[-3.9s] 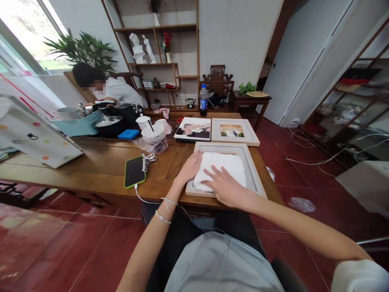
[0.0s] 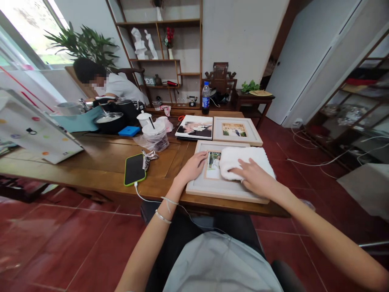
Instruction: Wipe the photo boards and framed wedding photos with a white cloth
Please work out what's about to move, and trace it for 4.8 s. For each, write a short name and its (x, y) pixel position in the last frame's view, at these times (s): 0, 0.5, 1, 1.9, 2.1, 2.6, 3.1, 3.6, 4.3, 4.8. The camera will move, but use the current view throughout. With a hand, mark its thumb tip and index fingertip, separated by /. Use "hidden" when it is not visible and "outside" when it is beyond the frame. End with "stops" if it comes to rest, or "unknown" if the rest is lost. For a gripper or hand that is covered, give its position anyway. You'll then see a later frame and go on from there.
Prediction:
white folded cloth: (246, 164) (245, 169) (243, 152) (240, 147) (237, 149) (239, 183) (240, 142) (235, 186) (235, 144) (232, 187)
right hand: (246, 178)/(229, 171) (246, 188)/(228, 178) (239, 164)/(226, 158) (236, 159)/(224, 150) (234, 161)/(221, 154) (247, 203)/(222, 196) (240, 155)/(225, 147) (245, 204)/(220, 199) (237, 156)/(221, 149) (239, 207)/(215, 200)

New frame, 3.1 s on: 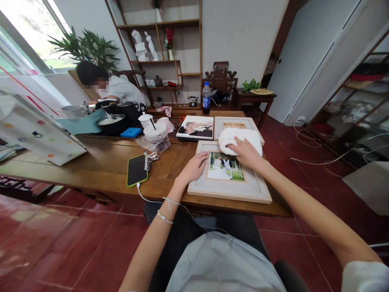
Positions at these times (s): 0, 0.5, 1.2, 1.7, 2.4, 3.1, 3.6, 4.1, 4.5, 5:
white folded cloth: (241, 142) (236, 187) (236, 143) (234, 187) (234, 143) (235, 184) (244, 144) (222, 176) (236, 174) (217, 145)
right hand: (241, 155)/(225, 147) (246, 204)/(221, 199) (239, 156)/(222, 149) (240, 208)/(217, 201) (237, 155)/(220, 150) (244, 201)/(220, 198) (242, 157)/(228, 147) (226, 191)/(207, 189) (251, 181)/(230, 186) (227, 152)/(210, 148)

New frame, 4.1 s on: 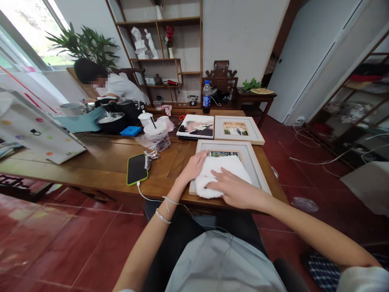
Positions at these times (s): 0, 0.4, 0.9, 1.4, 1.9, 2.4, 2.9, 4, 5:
white folded cloth: (222, 175) (237, 172) (218, 144) (238, 145) (246, 162) (261, 127) (250, 155) (242, 144) (241, 153)
right hand: (227, 189)/(207, 188) (252, 180)/(231, 185) (227, 151)/(210, 147) (242, 154)/(230, 157) (246, 175)/(232, 173) (256, 146)/(242, 137) (246, 166)/(234, 160) (240, 156)/(228, 147) (241, 169)/(227, 158)

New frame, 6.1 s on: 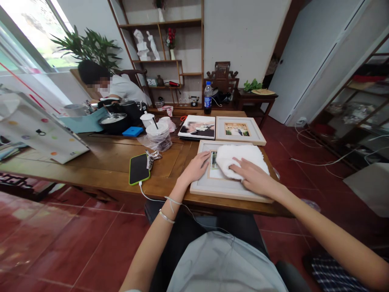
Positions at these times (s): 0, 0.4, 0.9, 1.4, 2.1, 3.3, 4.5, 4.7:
white folded cloth: (242, 161) (239, 146) (235, 186) (239, 155) (239, 179) (236, 185) (231, 175) (230, 184)
right hand: (247, 178)/(229, 168) (240, 161)/(226, 150) (250, 204)/(222, 196) (247, 168)/(227, 159) (244, 196)/(222, 188) (242, 201)/(219, 198) (233, 189)/(213, 186) (236, 200)/(214, 197)

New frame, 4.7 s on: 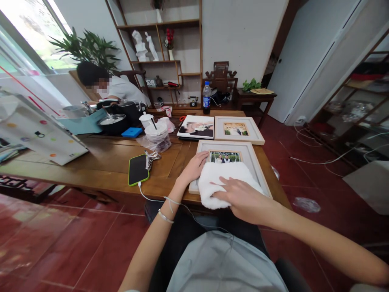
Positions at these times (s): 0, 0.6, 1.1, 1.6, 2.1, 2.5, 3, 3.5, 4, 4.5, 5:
white folded cloth: (229, 183) (231, 150) (233, 182) (234, 160) (234, 144) (255, 147) (251, 180) (248, 142) (250, 183) (248, 145) (250, 175)
right hand: (234, 199)/(212, 197) (231, 163)/(216, 154) (241, 198)/(218, 202) unknown

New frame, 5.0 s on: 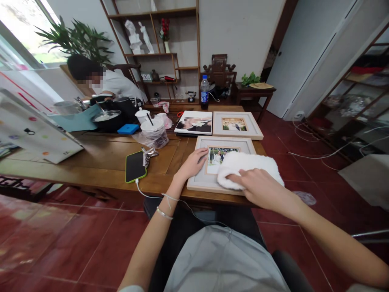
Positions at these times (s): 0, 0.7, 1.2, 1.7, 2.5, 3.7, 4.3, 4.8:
white folded cloth: (249, 170) (243, 147) (244, 165) (236, 157) (236, 183) (235, 165) (231, 159) (230, 146)
right hand: (247, 180)/(230, 174) (247, 161)/(229, 152) (244, 178)/(225, 171) (241, 173)/(222, 165) (247, 196)/(223, 194) (238, 179)/(221, 175) (237, 176)/(218, 167) (227, 159)/(214, 154)

